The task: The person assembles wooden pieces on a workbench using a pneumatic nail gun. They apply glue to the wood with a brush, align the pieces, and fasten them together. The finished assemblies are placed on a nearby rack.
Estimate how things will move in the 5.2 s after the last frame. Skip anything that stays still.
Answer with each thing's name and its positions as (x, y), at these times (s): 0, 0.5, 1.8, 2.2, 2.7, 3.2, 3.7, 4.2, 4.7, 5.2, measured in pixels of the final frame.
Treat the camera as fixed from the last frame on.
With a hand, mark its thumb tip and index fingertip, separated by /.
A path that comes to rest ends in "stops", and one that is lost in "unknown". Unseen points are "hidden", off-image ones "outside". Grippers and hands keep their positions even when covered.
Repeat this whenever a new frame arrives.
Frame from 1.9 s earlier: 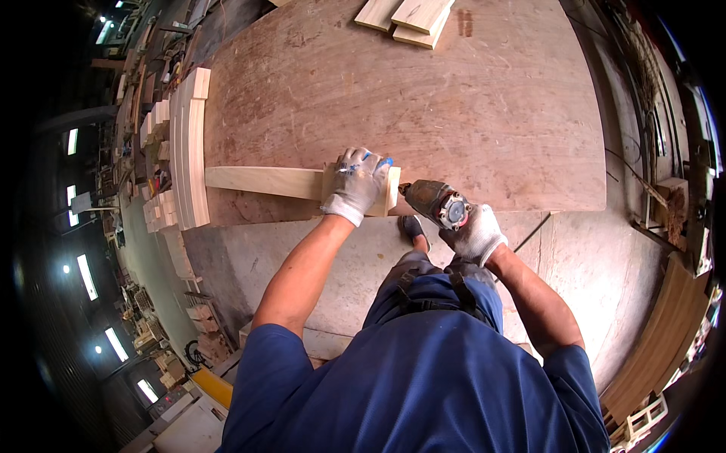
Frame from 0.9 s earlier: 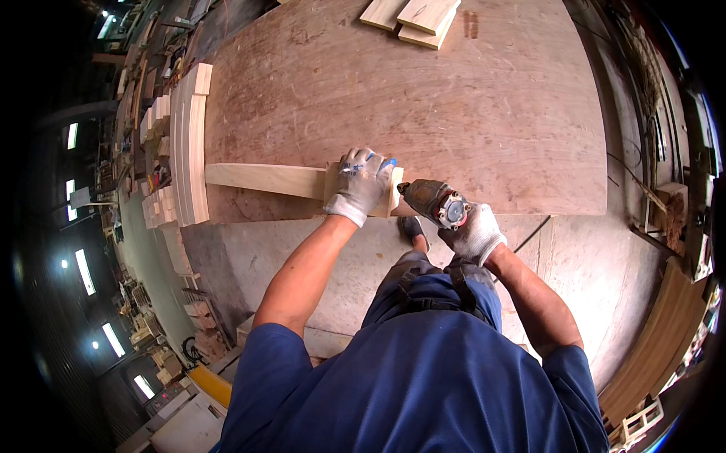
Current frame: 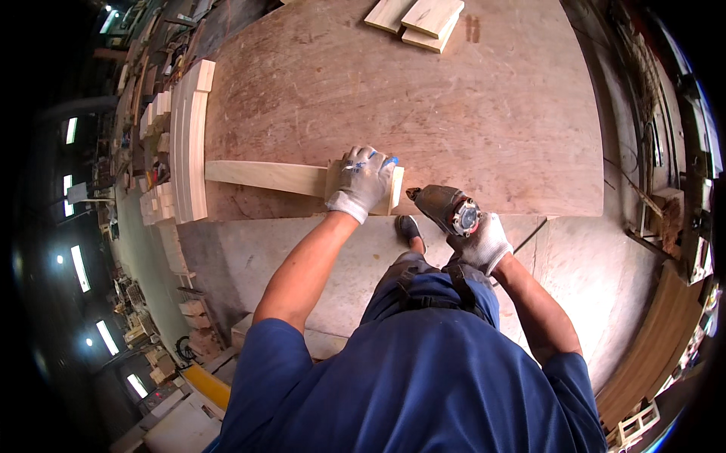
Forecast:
pneumatic nail gun: (447, 210) (441, 227) (432, 221) (435, 224) (487, 189) (488, 143) (496, 144) (507, 147) (484, 118) (310, 119)
left hand: (391, 163)/(386, 157) (358, 157)/(350, 155) (356, 156)/(349, 156) (357, 157)/(350, 156) (383, 163)/(379, 156) (393, 166)/(389, 162) (404, 171)/(402, 160) (401, 166)/(381, 158) (404, 168)/(389, 163) (407, 161)/(398, 156)
right hand: (445, 237)/(448, 217) (438, 253)/(443, 239) (432, 248)/(437, 230) (433, 248)/(439, 230) (489, 213)/(492, 206) (493, 162)/(496, 156) (500, 165)/(504, 158) (505, 164)/(513, 163) (487, 145)/(486, 137) (322, 139)/(329, 131)

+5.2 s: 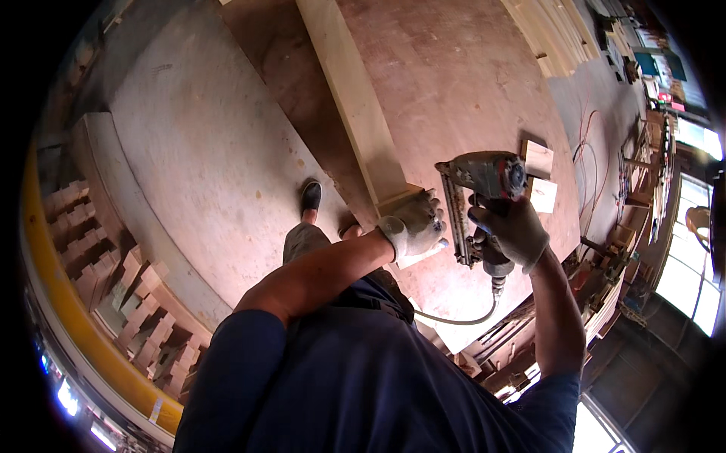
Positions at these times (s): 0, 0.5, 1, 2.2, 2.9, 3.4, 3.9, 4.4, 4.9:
pneumatic nail gun: (485, 187) (448, 167) (445, 163) (429, 162) (419, 167) (419, 166) (472, 165) (489, 271) (465, 277)
left hand: (440, 243)/(434, 227) (446, 236)/(451, 216) (446, 240)/(451, 216) (433, 209)/(433, 206) (443, 230)/(447, 224) (442, 229)/(447, 223) (440, 242)/(443, 224) (427, 227)/(418, 201) (420, 224)/(416, 201)
right hand: (474, 211)/(477, 208) (446, 191)/(454, 197) (442, 188)/(451, 191) (430, 192)/(439, 195) (421, 195)/(429, 198) (421, 194)/(431, 197) (464, 198)/(467, 199) (478, 284)/(486, 280) (448, 290)/(467, 288)

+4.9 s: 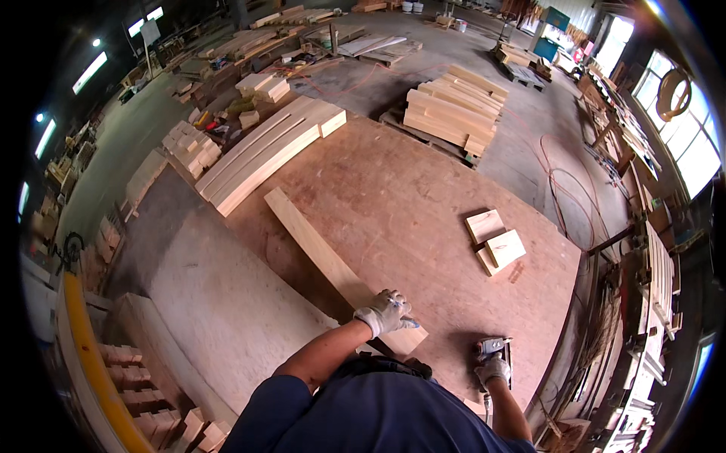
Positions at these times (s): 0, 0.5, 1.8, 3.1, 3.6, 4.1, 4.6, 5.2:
long wooden plank with end block: (338, 272) (333, 267) (325, 324) outside outside outside outside outside
left hand: (414, 326)/(404, 312) (403, 303)/(390, 293) (348, 330)/(353, 314) (303, 437)/(295, 428) outside/(294, 449) outside outside outside
right hand: (479, 369)/(497, 358) (393, 351)/(420, 312) (453, 317)/(451, 287) (331, 384)/(306, 375) (288, 388)/(264, 385) (303, 417)/(279, 416) outside outside

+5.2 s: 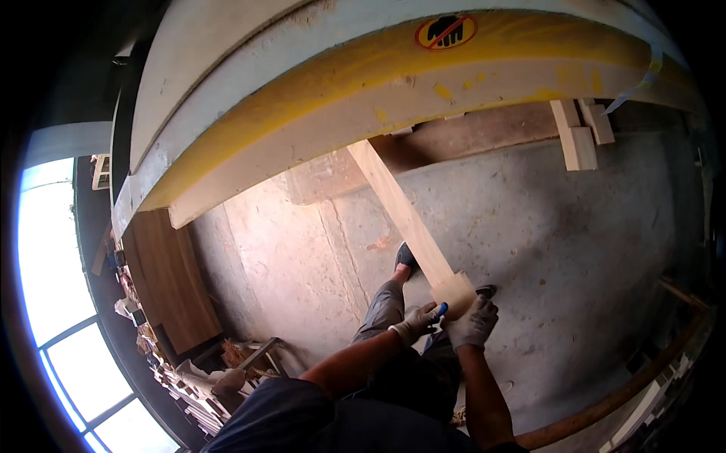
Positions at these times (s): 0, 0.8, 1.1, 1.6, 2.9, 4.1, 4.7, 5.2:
long wooden plank with end block: (411, 226) (380, 147) (380, 147) (380, 147) (380, 147) hidden hidden hidden
left hand: (439, 302)/(439, 301) (360, 200)/(363, 208) (384, 282)/(386, 277) (440, 219)/(428, 223) (608, 290)/(604, 285) (588, 421)/(588, 416) (589, 406)/(593, 401) (561, 430)/(568, 422)
right hand: (449, 317)/(480, 298) (455, 341)/(471, 331) (459, 375)/(465, 374) (464, 390)/(456, 393) (531, 431)/(516, 444) (556, 428)/(539, 439) outside outside

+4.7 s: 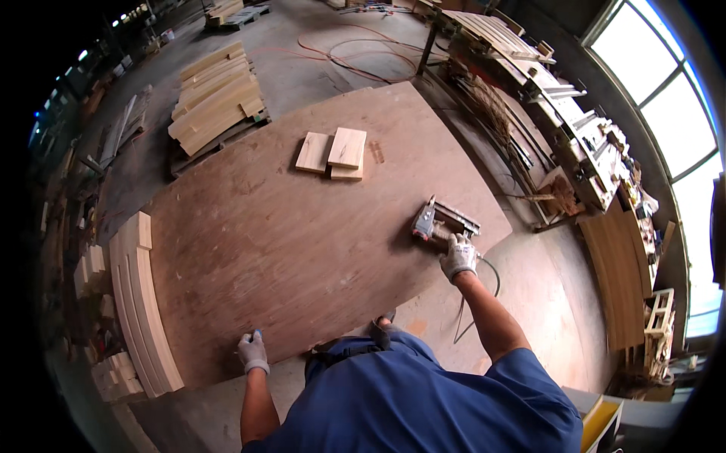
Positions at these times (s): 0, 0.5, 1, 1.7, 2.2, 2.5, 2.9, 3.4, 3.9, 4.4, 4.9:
pneumatic nail gun: (438, 224) (432, 231) (349, 237) (348, 225) stops
small wooden block with dark knot streak: (347, 147) (347, 147) (347, 147) (347, 147) (351, 147) (411, 177) (407, 175) (403, 173) stops
small wooden block: (347, 171) (347, 171) (347, 171) (347, 171) (347, 171) (347, 171) (347, 171) (347, 171) (347, 162) (409, 196) (409, 207)
left hand: (257, 332)/(259, 341) (298, 320)/(295, 330) (303, 305)/(299, 315) (330, 193)/(308, 180) (362, 169)/(330, 148) (403, 201)/(396, 167) (408, 197)/(400, 172) (405, 193)/(392, 167) (362, 180)/(332, 159) (400, 216)/(399, 176) (404, 225)/(404, 198)
right hand: (441, 256)/(450, 237) (438, 254)/(440, 247) (364, 264)/(365, 251) (413, 218)/(421, 199) (421, 221)/(435, 201) unknown

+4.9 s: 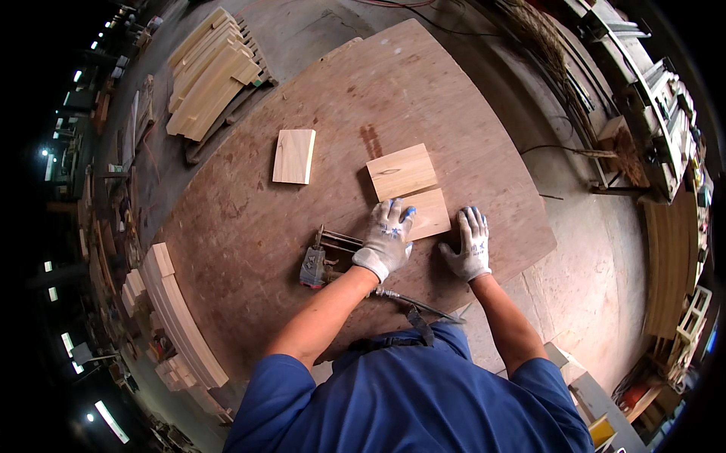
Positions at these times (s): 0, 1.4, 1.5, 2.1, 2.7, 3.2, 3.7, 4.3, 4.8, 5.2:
pneumatic nail gun: (328, 260) (328, 260) (328, 260) (328, 260) (328, 260) (328, 268) (304, 254) (283, 251) stops
small wooden block: (294, 156) (417, 212) (433, 231) (439, 257) (429, 250) stops
left hand: (410, 244)/(410, 208) (414, 243)/(389, 190) (426, 258)/(412, 208) (433, 277)/(434, 252) (421, 272)/(423, 253) (382, 294)/(366, 268) (341, 280)/(338, 258) (364, 323)/(351, 308) (433, 316)/(423, 302) (468, 281)/(442, 261)
right hand: (445, 244)/(460, 212) (445, 233)/(463, 203) (458, 241)/(475, 212) (459, 276)/(475, 247) (453, 267)/(463, 239) (454, 269)/(467, 237) (486, 350)/(503, 337) (513, 362)/(514, 360) (539, 349)/(537, 349) (541, 331)/(539, 332)

